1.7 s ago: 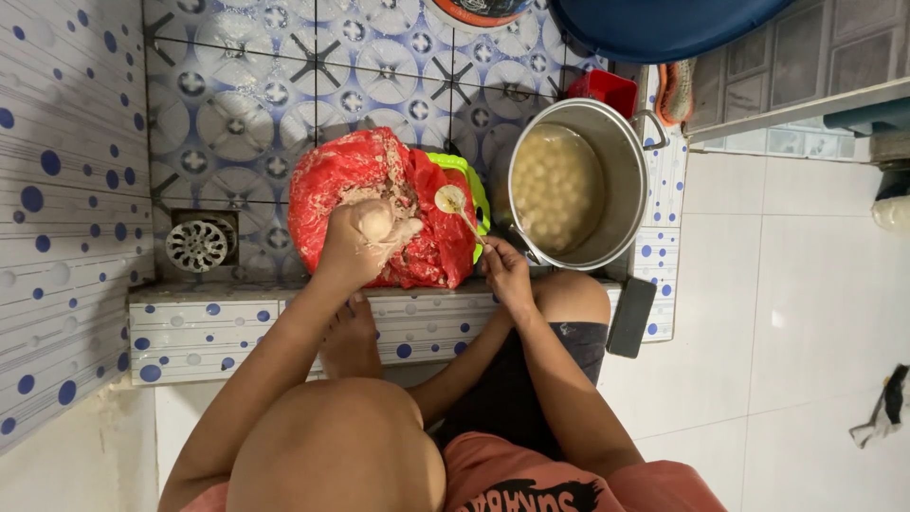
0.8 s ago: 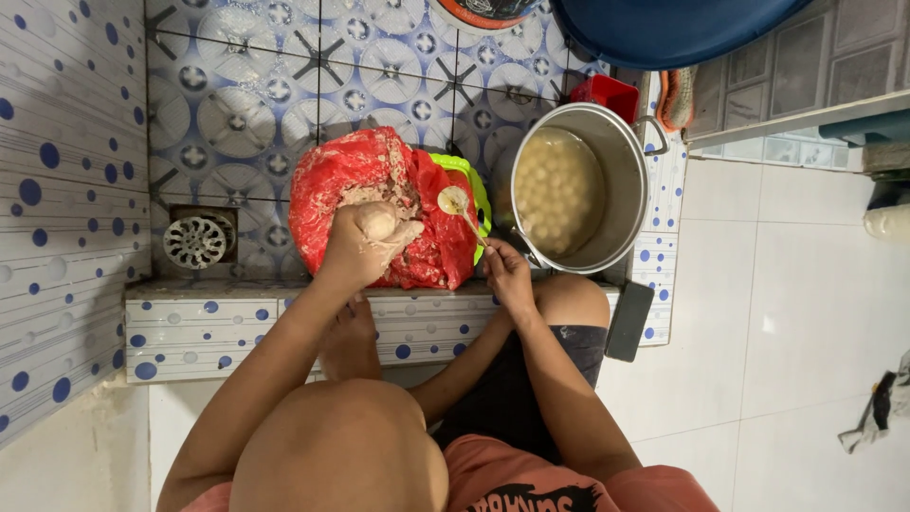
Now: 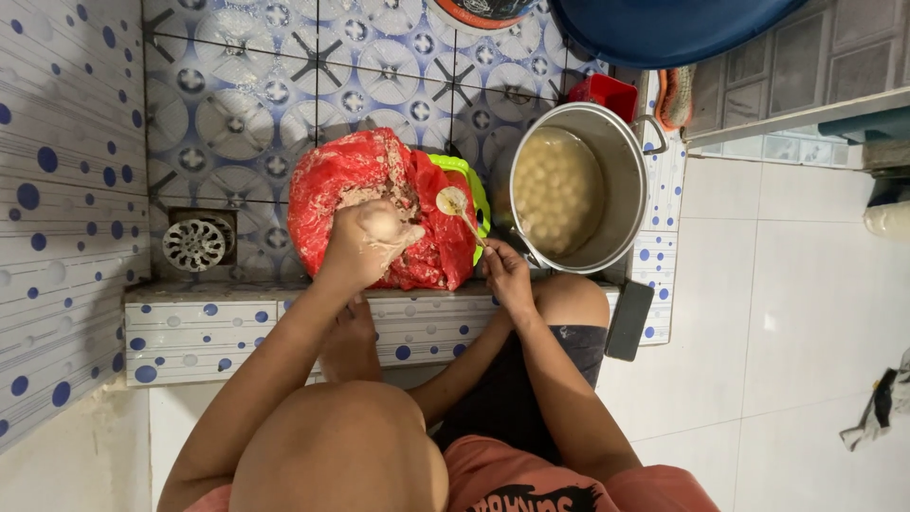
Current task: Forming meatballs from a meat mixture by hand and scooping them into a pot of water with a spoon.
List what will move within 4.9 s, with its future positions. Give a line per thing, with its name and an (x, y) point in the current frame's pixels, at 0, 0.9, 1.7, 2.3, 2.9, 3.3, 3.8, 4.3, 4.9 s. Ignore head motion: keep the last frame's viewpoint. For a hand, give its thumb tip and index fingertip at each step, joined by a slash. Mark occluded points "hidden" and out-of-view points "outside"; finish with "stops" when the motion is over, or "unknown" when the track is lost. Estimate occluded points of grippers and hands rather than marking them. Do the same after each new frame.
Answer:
metal spoon: (462, 215) (452, 204) (415, 236) (522, 223) (607, 167) (584, 179) (549, 190) (573, 176) (567, 183)
raw meatball: (380, 223) (392, 222) (386, 227) (517, 189) hidden hidden hidden hidden hidden
left hand: (413, 237)/(400, 236) (427, 236)/(411, 221) (385, 230)/(380, 237) (380, 248)/(371, 237) (380, 246)/(371, 239) (386, 241)/(372, 239) (399, 242)/(406, 229) (394, 265)/(387, 267) (413, 224)/(408, 226)
right hand: (487, 247)/(478, 241) (498, 263)/(486, 242) (453, 278)/(439, 270) (547, 247)/(542, 258) (616, 197)/(611, 192) (595, 203)/(588, 202) (566, 229)/(559, 221) (578, 219)/(573, 209) (575, 224)/(569, 214)

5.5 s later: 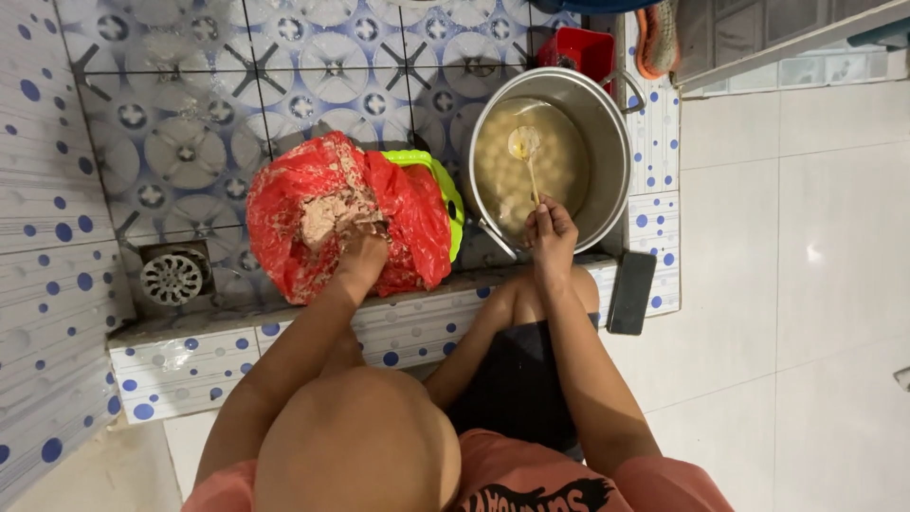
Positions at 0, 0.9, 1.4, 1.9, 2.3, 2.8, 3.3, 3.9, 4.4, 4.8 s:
left hand: (379, 246)/(377, 244) (366, 239)/(375, 231) (357, 236)/(361, 228) (367, 273)/(372, 211) (364, 256)/(362, 222) (359, 248)/(347, 245) (348, 237)/(343, 240) (371, 257)/(373, 235) (361, 251)/(366, 236) (352, 223)/(355, 210)

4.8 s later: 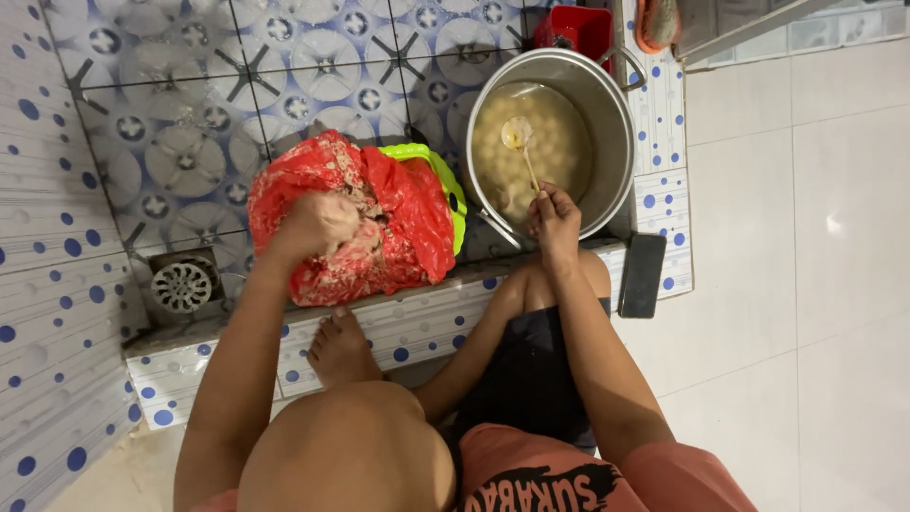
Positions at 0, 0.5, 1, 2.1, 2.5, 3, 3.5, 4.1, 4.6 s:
left hand: (350, 222)/(353, 209) (377, 251)/(379, 242) (346, 247)/(345, 246) (368, 242)/(367, 250) (382, 255)/(377, 256) (372, 255)/(372, 241) (349, 254)/(347, 235) (361, 260)/(366, 238) (383, 259)/(380, 242)

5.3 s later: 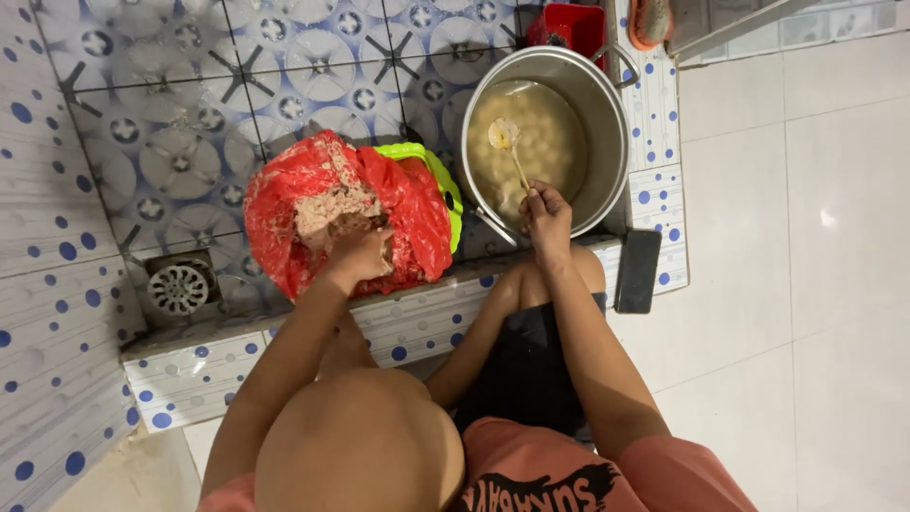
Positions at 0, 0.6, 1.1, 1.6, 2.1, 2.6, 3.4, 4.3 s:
metal spoon: (512, 151) (508, 152) (518, 151) (395, 262) (418, 249) (346, 243) (383, 247) (411, 218)
lump of meat mixture: (330, 213) (328, 215) (328, 213) (320, 218) (301, 221) (278, 225) (284, 235) (279, 290)
left hand: (392, 271)/(394, 239) (410, 257)/(409, 243) (371, 254)/(366, 231) (339, 254)/(342, 225) (315, 229)/(309, 211) (260, 183)/(293, 199) (291, 224)/(291, 206) (310, 262)/(301, 250)
right hand: (533, 190)/(526, 184) (530, 190)/(521, 184) (536, 191)/(527, 185) (436, 276)/(418, 266) (453, 266)/(439, 255) (387, 268)/(370, 253) (413, 264)/(402, 257) (440, 242)/(440, 237)

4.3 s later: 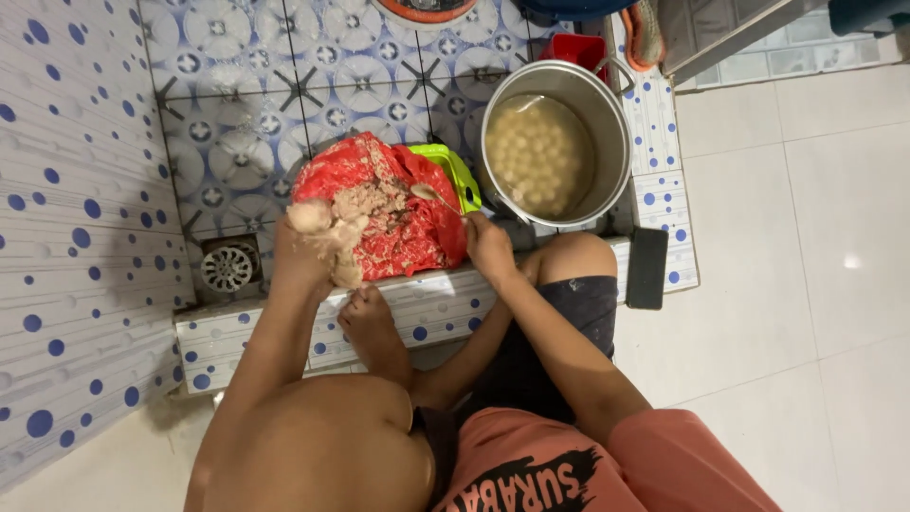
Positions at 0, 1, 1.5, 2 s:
metal spoon: (438, 201) (455, 206) (442, 183) (441, 167)
lump of meat mixture: (327, 233) (330, 214) (335, 214) (322, 213)
red plastic bag: (378, 206) (378, 206) (354, 191) (339, 185)
lime green plastic basket: (452, 176) (452, 176) (431, 155) (427, 161)
left hand: (354, 209)/(347, 202) (336, 186)/(338, 185) (364, 208)/(348, 185) (331, 214)/(331, 209)
right hand: (462, 221)/(462, 220) (463, 235)/(460, 240) (450, 208)/(444, 216) (455, 196)/(454, 206)

